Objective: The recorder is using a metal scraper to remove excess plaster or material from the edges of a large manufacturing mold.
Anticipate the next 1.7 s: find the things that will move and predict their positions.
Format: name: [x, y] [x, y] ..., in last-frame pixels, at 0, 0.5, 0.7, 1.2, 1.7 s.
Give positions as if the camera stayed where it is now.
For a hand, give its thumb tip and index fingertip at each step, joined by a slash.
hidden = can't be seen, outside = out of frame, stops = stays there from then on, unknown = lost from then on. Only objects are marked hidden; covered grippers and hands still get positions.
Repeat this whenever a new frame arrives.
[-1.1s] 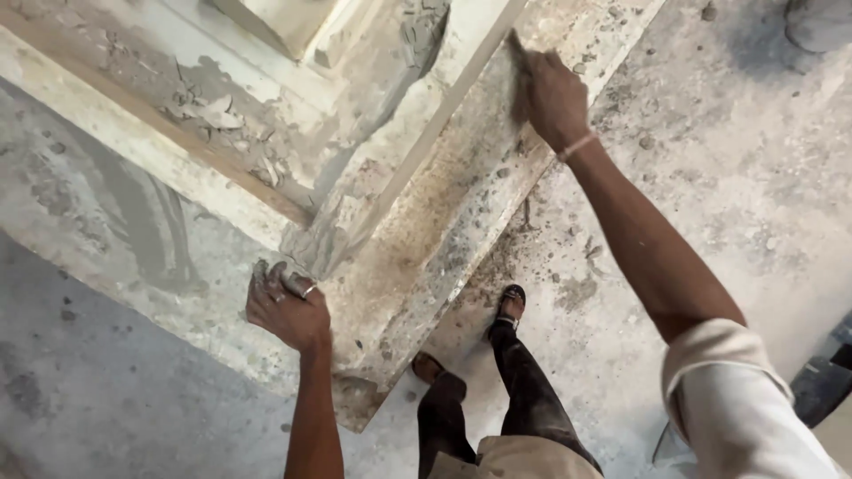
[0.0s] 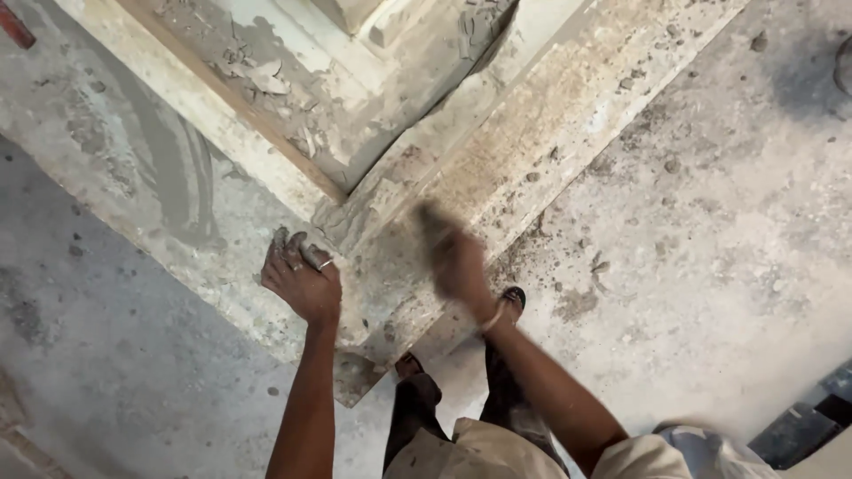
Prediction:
metal scraper: [433, 229] [405, 231] [431, 222] [441, 221] [429, 215]
right hand: [436, 237]/[426, 220] [407, 239]/[403, 231] [425, 228]/[423, 228] stops

